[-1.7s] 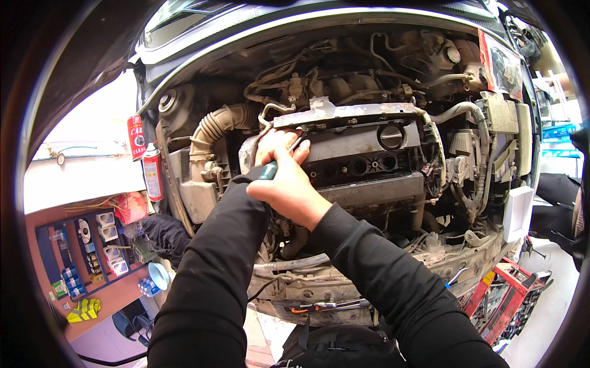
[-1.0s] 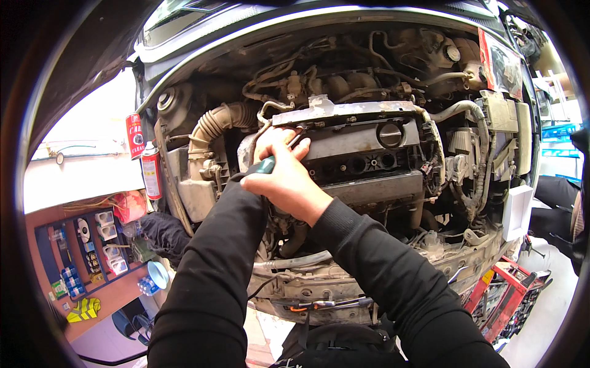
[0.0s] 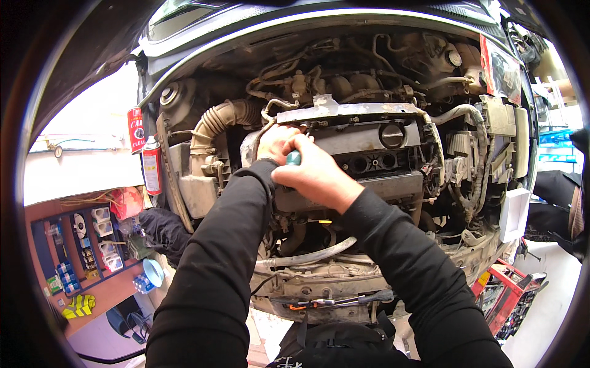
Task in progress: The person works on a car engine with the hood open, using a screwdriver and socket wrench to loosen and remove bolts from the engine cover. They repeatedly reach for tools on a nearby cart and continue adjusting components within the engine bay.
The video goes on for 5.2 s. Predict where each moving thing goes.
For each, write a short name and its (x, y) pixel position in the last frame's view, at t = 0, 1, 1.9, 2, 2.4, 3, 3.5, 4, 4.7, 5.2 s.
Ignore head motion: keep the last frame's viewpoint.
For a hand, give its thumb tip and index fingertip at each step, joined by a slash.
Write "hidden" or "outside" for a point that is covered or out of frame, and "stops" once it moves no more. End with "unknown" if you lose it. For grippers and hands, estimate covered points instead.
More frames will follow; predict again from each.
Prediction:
green-handled screwdriver: (298, 147) (331, 128) (333, 140) (334, 140) (332, 154) (334, 153) (332, 154) (370, 177) (416, 215) (415, 216)
left hand: (308, 141)/(300, 126) (313, 139)/(299, 135) (310, 139)/(297, 130) (311, 138)/(300, 130) (312, 138)/(300, 130) (308, 137)/(297, 131) (308, 135)/(298, 127) (309, 135)/(301, 134) (289, 122)/(279, 118) (275, 104)/(281, 83)
right hand: (277, 175)/(284, 155) (346, 136)/(327, 128) (345, 166)/(330, 142) (349, 160)/(333, 138) (337, 186)/(323, 152) (339, 183)/(326, 151) (336, 186)/(325, 154) (375, 225)/(369, 203) (406, 244)/(406, 233) (406, 243)/(406, 232)

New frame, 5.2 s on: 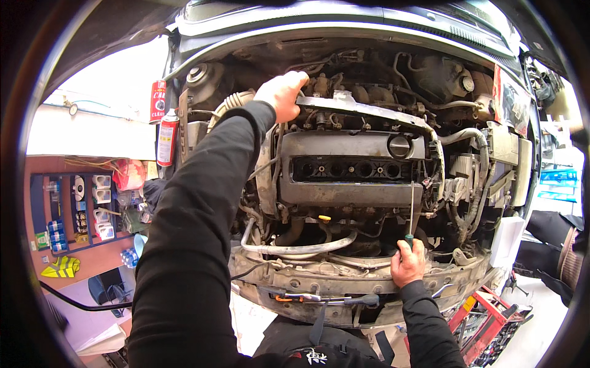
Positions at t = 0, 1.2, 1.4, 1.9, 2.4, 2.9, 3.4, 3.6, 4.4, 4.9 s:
left hand: (296, 101)/(304, 82) (300, 123)/(288, 112) (302, 122)/(289, 109) (303, 105)/(288, 103) (295, 103)/(285, 101) (295, 97)/(305, 80) (292, 100)/(282, 91) (291, 105)/(278, 102) (314, 118)/(289, 103) (312, 117)/(287, 106)

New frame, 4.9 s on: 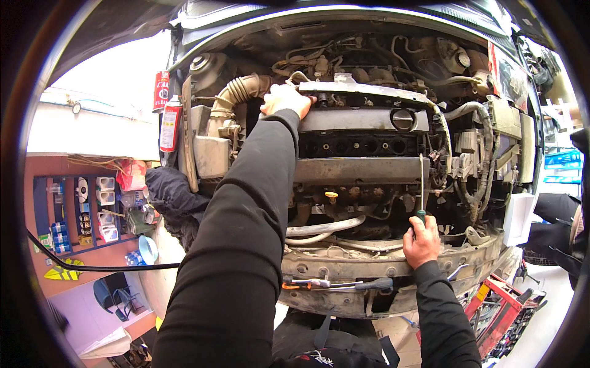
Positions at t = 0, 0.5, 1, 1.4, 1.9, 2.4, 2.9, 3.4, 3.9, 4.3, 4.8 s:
green-handled screwdriver: (422, 203) (420, 202) (420, 203) (420, 203) (420, 200) (419, 200) (420, 203) (420, 206) (422, 207) (435, 151) (434, 93)
left hand: (314, 99)/(289, 90) (291, 109)/(282, 104) (285, 141)/(277, 138) (272, 138)/(264, 134) (256, 150)/(249, 139) (262, 110)/(252, 109) (280, 103)/(280, 99) (299, 88)/(289, 85) (297, 90)/(288, 86) (295, 92)/(285, 87) (293, 93)/(283, 87)
right hand: (411, 232)/(412, 219) (410, 230)/(411, 218) (410, 230)/(411, 219) (411, 229)/(412, 218) (410, 226)/(410, 216) (409, 227)/(410, 216) (410, 230)/(411, 218) (410, 232)/(411, 220) (409, 235)/(411, 221) (442, 178)/(443, 153) (439, 80)/(439, 80)

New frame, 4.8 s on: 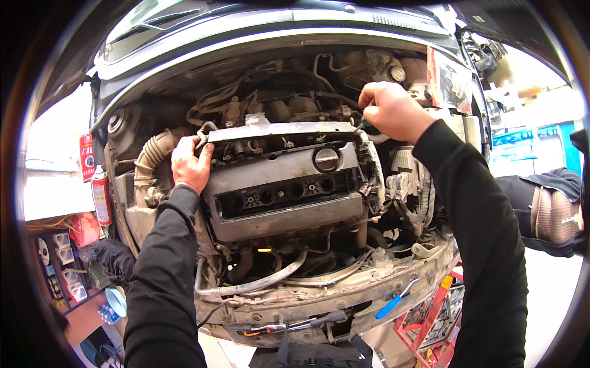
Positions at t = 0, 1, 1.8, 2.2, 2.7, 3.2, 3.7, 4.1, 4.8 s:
green-handled screwdriver: (361, 125) (397, 160) (376, 342) outside (449, 362) (473, 353) (466, 361) (459, 354) (466, 354)
blue and white cloth: hidden hidden hidden (469, 343) (469, 343) (470, 348) (466, 347) (495, 291) (492, 292)
left hand: (210, 144)/(199, 138) (202, 140)/(193, 137) (235, 176)/(223, 165) (306, 327)/(314, 319) (334, 337)/(343, 327) (441, 353)/(449, 340) (469, 337)/(467, 334) (482, 302)/(487, 298) (471, 304)/(470, 303)
right hand: (367, 110)/(367, 108) (408, 163)/(407, 159) (395, 345)/(389, 340) outside (442, 360)/(441, 361) (463, 350)/(461, 349) (454, 357)/(455, 355) (445, 356)/(450, 357) (416, 366)/(422, 363)

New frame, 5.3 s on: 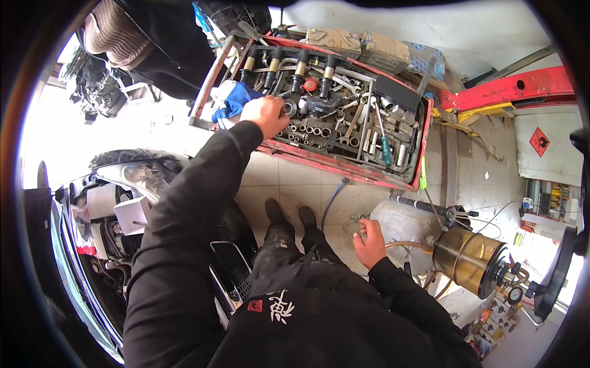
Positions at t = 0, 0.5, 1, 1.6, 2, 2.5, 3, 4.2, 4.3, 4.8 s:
ratchet wrench with orange and black handle: (215, 352) (215, 352) (215, 352) (215, 352) (215, 352) (215, 352) (215, 352) (219, 342) (219, 342) (195, 350)
small steel socket: hidden (249, 237) (180, 298) (160, 303) (151, 306) (154, 310) hidden hidden hidden hidden
left hand: (285, 117)/(277, 114) (246, 239)/(250, 235) (221, 337)/(220, 336) (235, 349)/(232, 350) (343, 319)/(346, 318) (327, 316)/(328, 315) (316, 323)/(317, 321) (221, 343)/(217, 341) (221, 343)/(218, 341) (199, 348)/(199, 341)
right hand: (356, 234)/(360, 221) (255, 243)/(245, 235) (181, 301)/(178, 296) (149, 308)/(146, 304) (154, 307)/(151, 304) (153, 307)/(154, 308) (153, 308)/(152, 309) (334, 231)/(335, 222) (333, 231)/(334, 222) (312, 263)/(312, 255)

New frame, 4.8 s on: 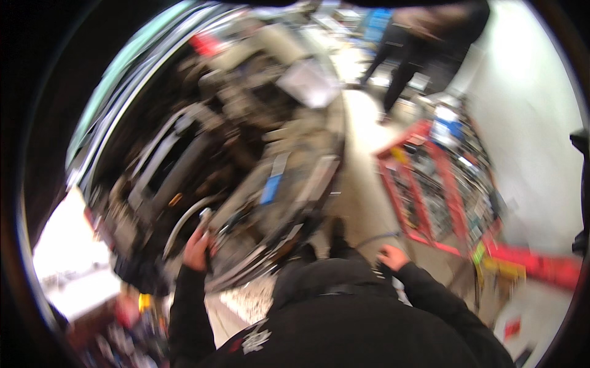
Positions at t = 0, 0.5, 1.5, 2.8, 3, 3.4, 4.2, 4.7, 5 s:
ratchet wrench with orange and black handle: (202, 230) (395, 212) (422, 126) (474, 189) (434, 209) (341, 279) (190, 179) (171, 150) (172, 149)
small steel socket: hidden hidden hidden hidden hidden hidden (176, 194) (168, 164) (172, 162)
steel socket extension bar: hidden hidden (480, 198) (470, 189) (431, 210) (352, 202) (185, 183) (172, 155) (174, 154)
left hand: (207, 232)/(214, 227) (388, 220)/(389, 216) (423, 139)/(416, 137) (461, 198)/(459, 192) (421, 214)/(413, 216) (335, 279)/(332, 282) (198, 260)/(181, 249) (203, 269)/(199, 261) (197, 230)/(197, 224)
right hand: (380, 256)/(381, 252) (402, 221)/(399, 213) (471, 198)/(471, 199) (470, 191)/(470, 189) (436, 202)/(428, 213) (344, 270)/(335, 269) (188, 184)/(197, 178) (170, 152)/(178, 146) (173, 153)/(180, 146)

